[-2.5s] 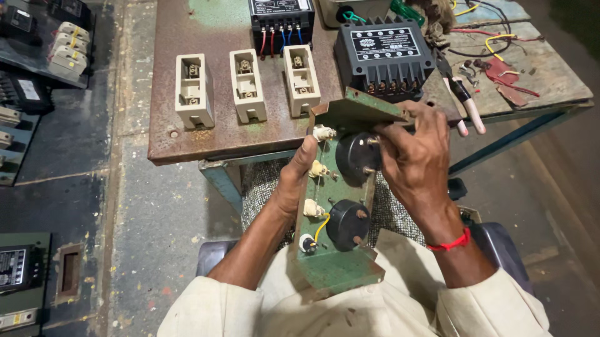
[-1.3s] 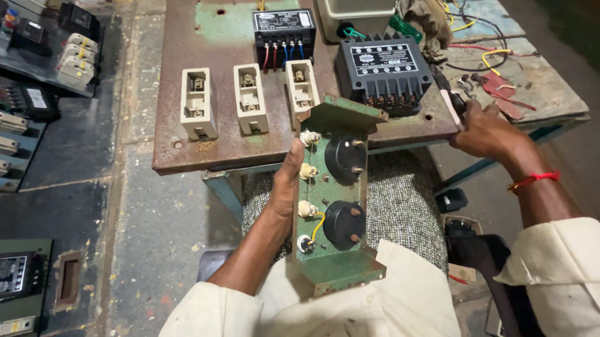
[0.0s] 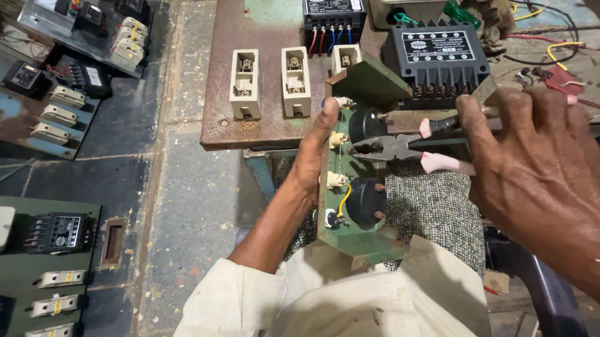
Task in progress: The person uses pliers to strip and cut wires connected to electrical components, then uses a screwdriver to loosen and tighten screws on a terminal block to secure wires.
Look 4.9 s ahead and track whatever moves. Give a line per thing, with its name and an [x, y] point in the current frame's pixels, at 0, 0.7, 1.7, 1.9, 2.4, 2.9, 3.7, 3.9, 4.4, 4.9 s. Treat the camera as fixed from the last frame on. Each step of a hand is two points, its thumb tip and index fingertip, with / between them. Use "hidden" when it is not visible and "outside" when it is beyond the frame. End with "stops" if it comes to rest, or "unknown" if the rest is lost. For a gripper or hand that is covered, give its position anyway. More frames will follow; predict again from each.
green metal panel with meters and indicator lamps: [356, 167] [362, 176] [363, 171] [363, 171] [359, 178] [360, 166] [363, 172] [364, 173] [365, 172] [363, 182]
pliers with pink handles: [450, 145] [442, 176] [454, 152] [452, 151] [452, 184] [447, 168] [456, 157] [457, 157] [454, 159] [455, 188]
left hand: [327, 102]/[378, 107] [352, 122]/[374, 110] [343, 107]/[382, 116] [347, 109]/[399, 121] [353, 121]/[387, 124] [339, 104]/[388, 121] [347, 113]/[389, 130] [350, 112]/[381, 118] [352, 114]/[387, 130] [362, 124]/[385, 138]
right hand: [478, 158]/[472, 101] [481, 202]/[503, 187] [501, 162]/[517, 124] [496, 151]/[504, 104] [469, 209]/[483, 214] [467, 180]/[486, 135] [509, 165]/[510, 112] [508, 160]/[511, 107] [499, 163]/[528, 133] [461, 220]/[500, 236]

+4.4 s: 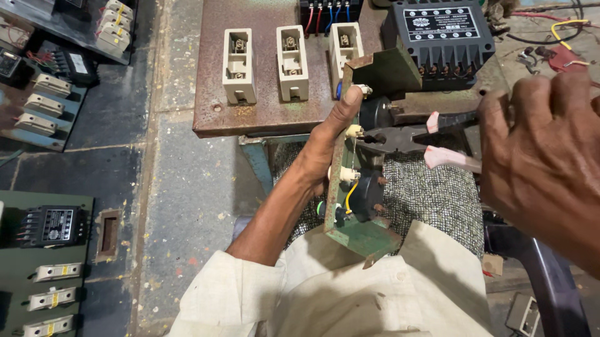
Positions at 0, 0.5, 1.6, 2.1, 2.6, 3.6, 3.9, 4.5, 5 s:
green metal panel with meters and indicator lamps: [362, 157] [361, 168] [364, 168] [368, 173] [365, 171] [369, 170] [370, 172] [370, 173] [370, 179]
pliers with pink handles: [453, 140] [454, 171] [466, 102] [466, 120] [465, 111] [468, 121] [469, 114] [469, 112] [468, 134]
left hand: [347, 96]/[383, 113] [358, 106]/[381, 121] [346, 98]/[392, 122] [354, 108]/[392, 135] [349, 100]/[394, 128] [353, 104]/[397, 137] [356, 105]/[397, 128] [359, 106]/[398, 134] [369, 115]/[393, 155]
right hand: [498, 144]/[529, 111] [460, 203]/[499, 218] [500, 101]/[517, 68] [493, 148]/[499, 130] [510, 128]/[511, 90] [496, 146]/[495, 109] [511, 123]/[513, 89] [517, 116]/[531, 84] [486, 160]/[488, 144]

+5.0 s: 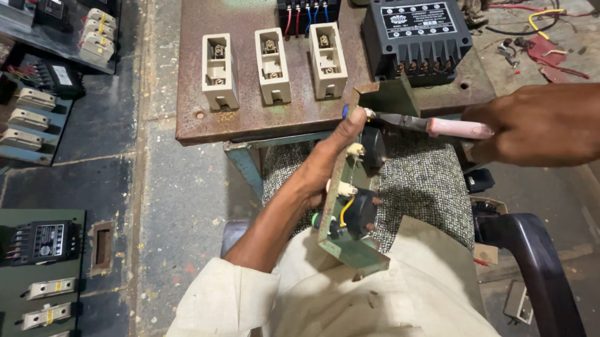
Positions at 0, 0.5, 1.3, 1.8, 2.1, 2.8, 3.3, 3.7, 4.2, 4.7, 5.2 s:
green metal panel with meters and indicator lamps: [358, 178] [357, 173] [359, 177] [356, 179] [346, 164] [349, 173] [351, 176] [353, 179] [355, 180] [356, 176] [359, 176]
pliers with pink handles: [454, 127] [453, 113] [454, 121] [455, 130] [478, 126] [473, 125] [467, 133] [465, 138] [466, 155] [478, 139] [475, 133]
left hand: [353, 113]/[380, 153] [343, 105]/[386, 131] [354, 112]/[387, 145] [354, 115]/[378, 127] [311, 103]/[356, 106] [316, 110]/[356, 117] [330, 121]/[363, 125] [337, 121]/[373, 135] [337, 122]/[372, 133] [330, 109]/[371, 122] [333, 108]/[373, 118]
right hand: [472, 153]/[474, 137] [481, 112]/[492, 80] [514, 141]/[516, 128] [482, 151]/[483, 131] [508, 154]/[508, 114] [502, 132]/[538, 107] [512, 162]/[544, 137] [489, 157]/[512, 127] [491, 182]/[498, 180] [513, 151]/[531, 129] [511, 146]/[539, 107]

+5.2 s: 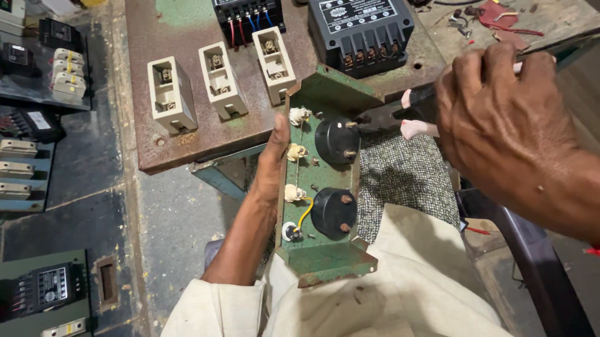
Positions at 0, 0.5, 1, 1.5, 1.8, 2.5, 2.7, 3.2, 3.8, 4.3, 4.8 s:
green metal panel with meters and indicator lamps: [322, 177] [325, 179] [321, 188] [322, 177] [321, 184] [317, 178] [318, 177] [316, 178] [319, 191] [308, 176] [312, 175]
pliers with pink handles: [426, 112] [428, 124] [423, 137] [422, 125] [421, 137] [427, 119] [427, 119] [422, 124] [434, 149] [437, 141] [440, 123]
left hand: [278, 117]/[327, 117] [290, 122]/[336, 130] [307, 133]/[341, 142] [287, 115]/[333, 125] [300, 126]/[339, 140] [286, 117]/[330, 121] [285, 116]/[329, 121] [286, 117]/[328, 122] [320, 145]/[332, 137] [255, 115]/[307, 106] [260, 115]/[306, 102]
right hand: [462, 118]/[479, 75] [456, 149]/[469, 99] [457, 150]/[475, 130] [453, 124]/[472, 97] [449, 148]/[453, 115] [460, 123]/[466, 82] [469, 139]/[484, 98] [457, 136]/[477, 109] [442, 162]/[444, 165] [466, 165]/[470, 148] [467, 132]/[476, 78]

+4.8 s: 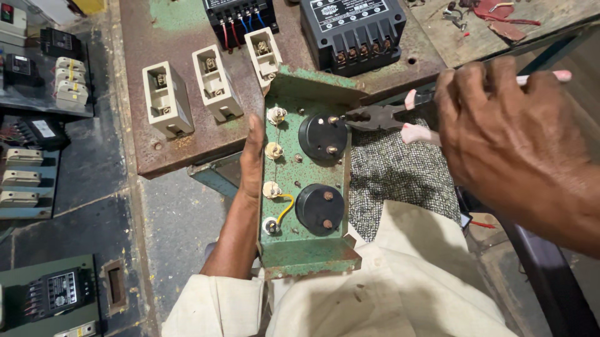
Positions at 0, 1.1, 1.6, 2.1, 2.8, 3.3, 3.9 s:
pliers with pink handles: [433, 116] [419, 110] [417, 108] [414, 122] [422, 143] [419, 125] [416, 109]
left hand: [251, 117]/[298, 102] [269, 123]/[310, 122] [272, 118]/[316, 119] [289, 134]/[323, 130] [289, 132]/[325, 132] [244, 111]/[297, 102] [255, 115]/[300, 106]
right hand: [460, 124]/[466, 69] [445, 112]/[462, 72] [442, 111]/[456, 60] [437, 123]/[467, 107] [433, 154]/[444, 174] [454, 141]/[458, 121] [438, 115]/[455, 79]

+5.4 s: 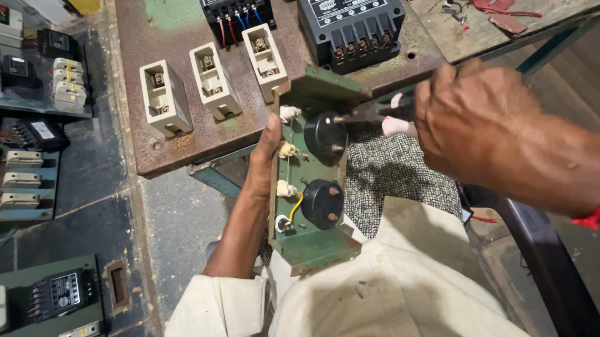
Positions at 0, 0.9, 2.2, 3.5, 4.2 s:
left hand: [271, 118]/[312, 115] [261, 117]/[306, 109] [261, 116]/[303, 108] [260, 116]/[304, 109] [278, 127]/[323, 120]
right hand: [430, 119]/[457, 94] [431, 125]/[451, 98] [441, 101]/[452, 65] [439, 124]/[453, 100] [436, 126]/[451, 112]

